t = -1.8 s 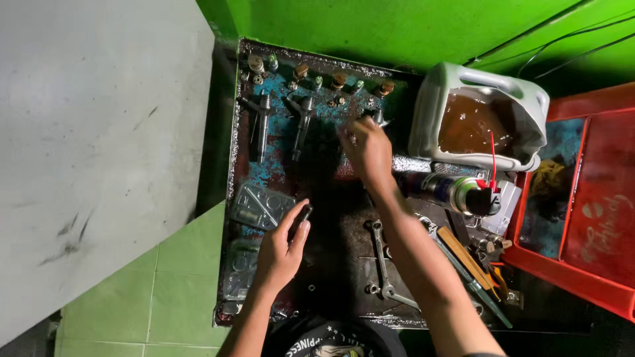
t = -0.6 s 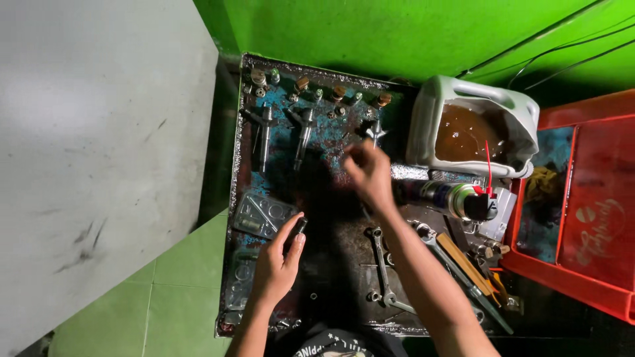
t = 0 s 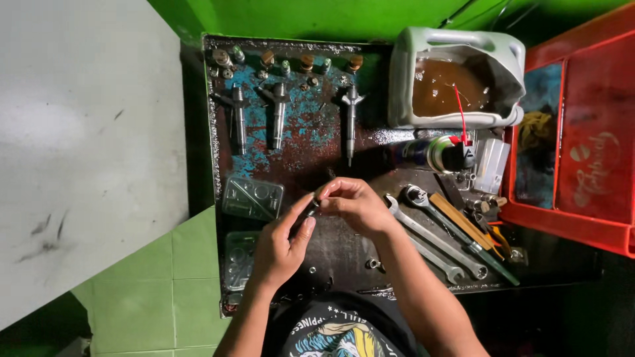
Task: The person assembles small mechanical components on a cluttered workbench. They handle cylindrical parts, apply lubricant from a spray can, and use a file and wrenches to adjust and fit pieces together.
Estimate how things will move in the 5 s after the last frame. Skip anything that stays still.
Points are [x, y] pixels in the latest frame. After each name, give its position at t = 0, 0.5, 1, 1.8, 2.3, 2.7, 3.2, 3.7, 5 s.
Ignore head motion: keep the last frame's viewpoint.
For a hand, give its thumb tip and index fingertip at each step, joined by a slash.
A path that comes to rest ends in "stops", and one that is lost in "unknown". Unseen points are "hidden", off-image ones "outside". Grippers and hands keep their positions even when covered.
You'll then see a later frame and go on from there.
dark fuel injector body: [303, 217] [310, 220] [286, 224] [271, 227] [283, 245] [292, 250] [283, 237] [268, 235] [278, 241]
left hand: [312, 218]/[314, 195] [318, 225]/[323, 199] [294, 226]/[293, 203] [280, 230]/[274, 206] [292, 249]/[290, 222] [300, 259]/[301, 232] [291, 243]/[289, 215] [277, 242]/[276, 215] [288, 244]/[288, 219]
right hand: [320, 203]/[321, 196] [326, 209]/[328, 200] [318, 172]/[301, 164] [311, 88]/[320, 89] [311, 224]/[310, 222] [318, 232]/[316, 229] [312, 223]/[298, 219] [312, 89]/[316, 94] [298, 227]/[294, 222]

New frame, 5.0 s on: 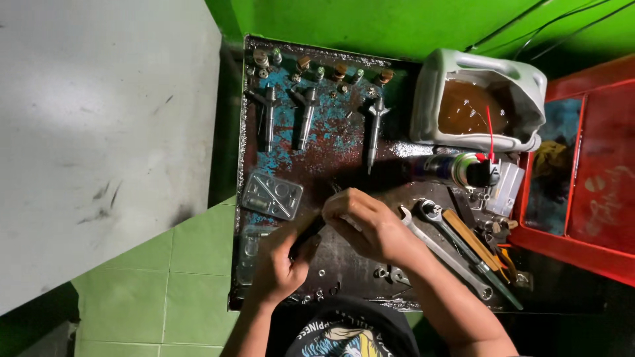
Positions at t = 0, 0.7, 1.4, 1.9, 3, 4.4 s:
dark fuel injector body: [306, 235] [314, 245] [325, 245] [321, 241] [287, 229] [328, 248]
small green-topped injector nozzle: [360, 72] [360, 72] [360, 72] [360, 72] [359, 73] [352, 236]
left hand: [315, 239]/[317, 215] [323, 248]/[326, 224] [337, 252]/[341, 230] [332, 248]/[332, 226] [294, 233]/[300, 212] [340, 255]/[345, 231]
right hand: [331, 222]/[328, 217] [337, 231]/[334, 226] [345, 248]/[354, 228] [339, 240]/[351, 235] [358, 74]/[362, 65] [353, 247]/[368, 232]

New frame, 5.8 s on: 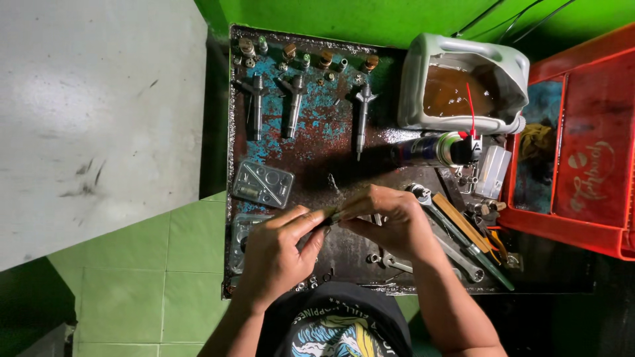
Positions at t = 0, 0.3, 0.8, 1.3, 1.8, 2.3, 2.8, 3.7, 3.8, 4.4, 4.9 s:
dark fuel injector body: [314, 230] [307, 224] [287, 222] [316, 225] [347, 265] [359, 278] [364, 269] [368, 270] [368, 271] [370, 271] [374, 278]
small green-topped injector nozzle: [334, 216] [326, 210] [308, 204] hidden hidden hidden hidden hidden hidden hidden hidden
steel nozzle retaining nut: [342, 65] [342, 65] [345, 62] [357, 203] [379, 252] [390, 273] [392, 270] [397, 265] [397, 267] [399, 268] [404, 281]
left hand: [325, 228]/[332, 215] [318, 224]/[322, 214] [298, 220]/[299, 205] [335, 229]/[328, 214] [372, 282]/[375, 262] [375, 287]/[385, 273] [385, 284]/[391, 267] [385, 286]/[395, 268] [388, 285]/[395, 266] [387, 285]/[395, 268] [394, 287]/[402, 269]
right hand: [340, 224]/[342, 221] [333, 218]/[333, 212] [348, 71]/[340, 63] [366, 212]/[365, 190] [379, 248]/[389, 256] [384, 268]/[402, 278] [391, 270]/[415, 270] [418, 260]/[402, 242] [417, 261]/[404, 245] [414, 263]/[418, 263] [405, 286]/[411, 277]

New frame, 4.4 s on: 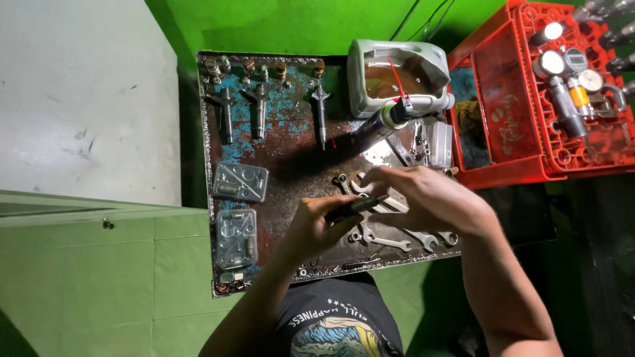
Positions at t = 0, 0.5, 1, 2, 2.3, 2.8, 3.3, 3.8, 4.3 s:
dark fuel injector body: [341, 211] [344, 212] [347, 211] [347, 226] [329, 217] [312, 206] [344, 260] [362, 234] [358, 214]
steel nozzle retaining nut: [365, 203] [368, 205] hidden hidden [351, 213] [333, 217] hidden hidden hidden
left hand: [358, 221]/[361, 204] [363, 220]/[367, 201] [366, 219]/[369, 201] [362, 245]/[350, 242] [343, 222]/[345, 208] [308, 192]/[306, 185] [358, 243]/[360, 235] [376, 235]/[365, 221] [368, 209]/[365, 209]
right hand: [376, 196]/[381, 199] [369, 207]/[373, 202] [380, 211]/[376, 198] [363, 224]/[373, 222] [360, 195]/[365, 220] [343, 219]/[336, 213] [304, 259]/[313, 255] [304, 254]/[322, 248] [321, 249]/[327, 248]

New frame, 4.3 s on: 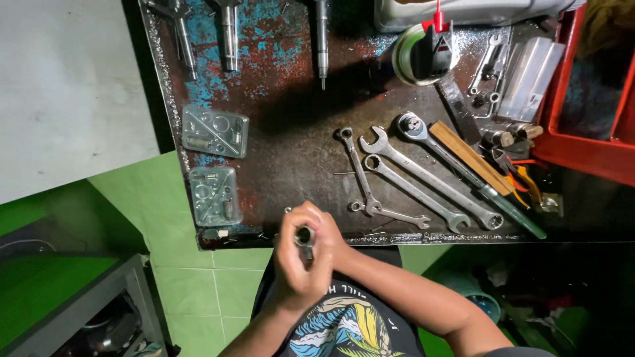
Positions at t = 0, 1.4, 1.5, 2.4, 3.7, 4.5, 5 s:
dark fuel injector body: [305, 242] [241, 321] [257, 323] [311, 339] hidden hidden outside
spray can with red straw: [417, 58] [417, 58] [417, 58] [417, 58] [330, 221] [325, 223] [408, 87]
left hand: [322, 235]/[319, 233] [278, 234]/[276, 221] [282, 235]/[280, 224] [293, 232]/[294, 224] [279, 163]/[274, 162] [276, 171]/[275, 169] [255, 180]/[234, 151]
right hand: [295, 232]/[305, 229] [299, 242]/[283, 232] [299, 240]/[289, 234] [301, 242]/[307, 243] [319, 258]/[322, 208] [320, 267]/[320, 218] [375, 111]/[423, 73]

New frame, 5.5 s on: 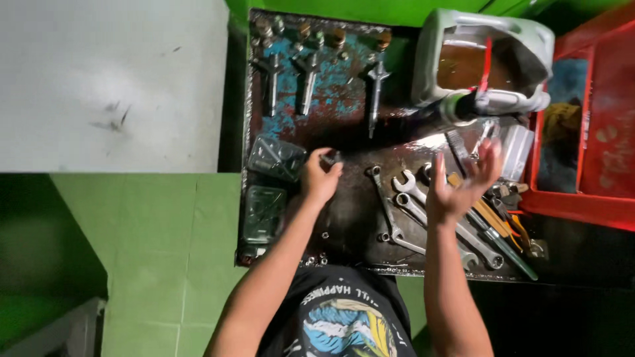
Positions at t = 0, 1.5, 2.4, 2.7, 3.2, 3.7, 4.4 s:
dark fuel injector body: [328, 161] [256, 199] stops
clear plastic parts case: [276, 159] [278, 163] [266, 141] [267, 158] [272, 159] stops
left hand: [339, 165]/[330, 151] [263, 167]/[260, 151] [266, 163]/[259, 154] [247, 159]/[239, 146] [259, 158]/[258, 140] [260, 156]/[259, 140] [258, 151]/[258, 140]
right hand: [435, 151]/[497, 146] [290, 178]/[306, 171] [270, 153]/[286, 128] [273, 166]/[280, 142] [278, 160]/[285, 141] [280, 160]/[288, 142] [284, 162]/[291, 144]

